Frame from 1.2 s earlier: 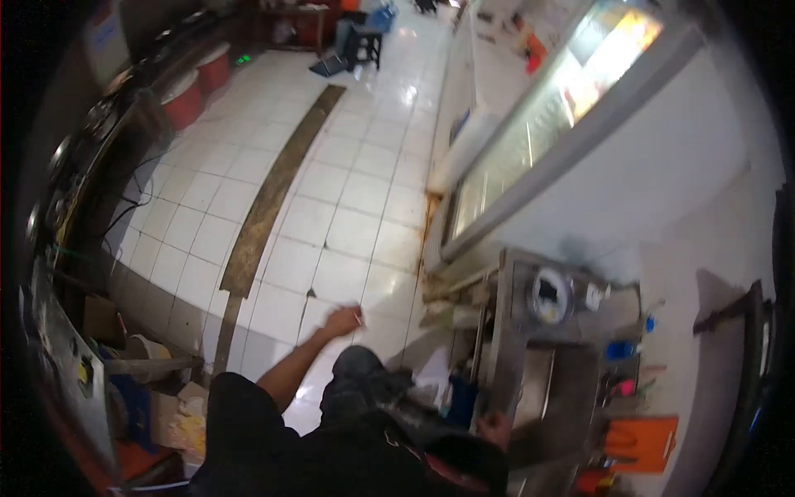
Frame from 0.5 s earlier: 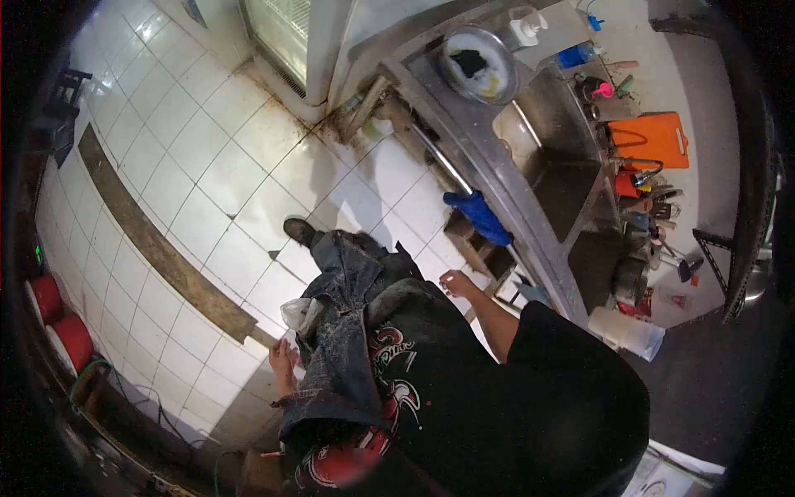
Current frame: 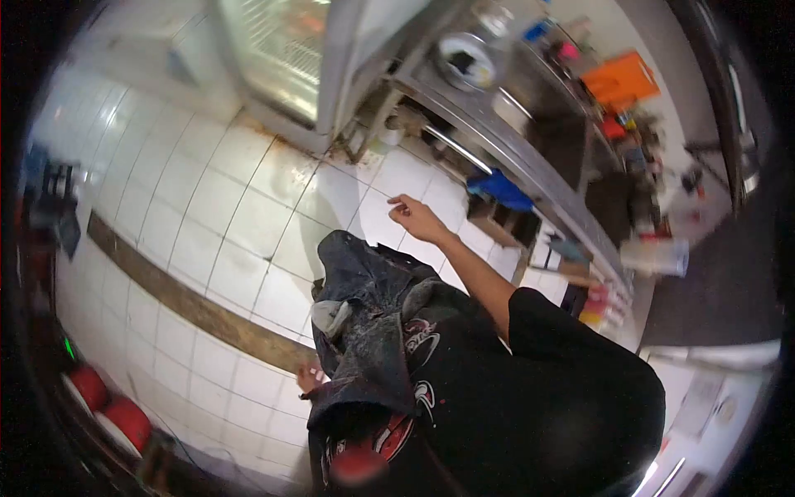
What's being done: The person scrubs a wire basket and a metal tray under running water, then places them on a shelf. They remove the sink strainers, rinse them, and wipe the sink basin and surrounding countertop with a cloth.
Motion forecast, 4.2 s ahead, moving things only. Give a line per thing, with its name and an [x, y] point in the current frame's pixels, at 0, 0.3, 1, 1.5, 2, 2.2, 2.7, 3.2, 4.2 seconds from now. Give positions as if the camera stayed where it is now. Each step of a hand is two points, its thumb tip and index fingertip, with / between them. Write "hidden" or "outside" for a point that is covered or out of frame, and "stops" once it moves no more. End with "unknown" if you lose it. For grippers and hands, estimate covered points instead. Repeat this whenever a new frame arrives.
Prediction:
blue cloth: [501, 189] [501, 189] [463, 187] [420, 186] [324, 225] [282, 240] [279, 274] [260, 296] [332, 278]
left hand: [299, 360]/[301, 358] [277, 349]/[278, 349] [322, 252]/[308, 250] [422, 169]/[402, 159] [283, 217]/[293, 196] [287, 220]/[243, 219] [240, 296]/[241, 255] [249, 306]/[259, 274] [340, 265]/[321, 237]
right hand: [392, 217]/[393, 205] [440, 231]/[466, 223] [483, 187]/[483, 177] [390, 167]/[383, 159] [318, 229]/[299, 200] [297, 259]/[274, 221] [291, 223]/[255, 192] [279, 272]/[234, 241] [379, 305]/[346, 285]

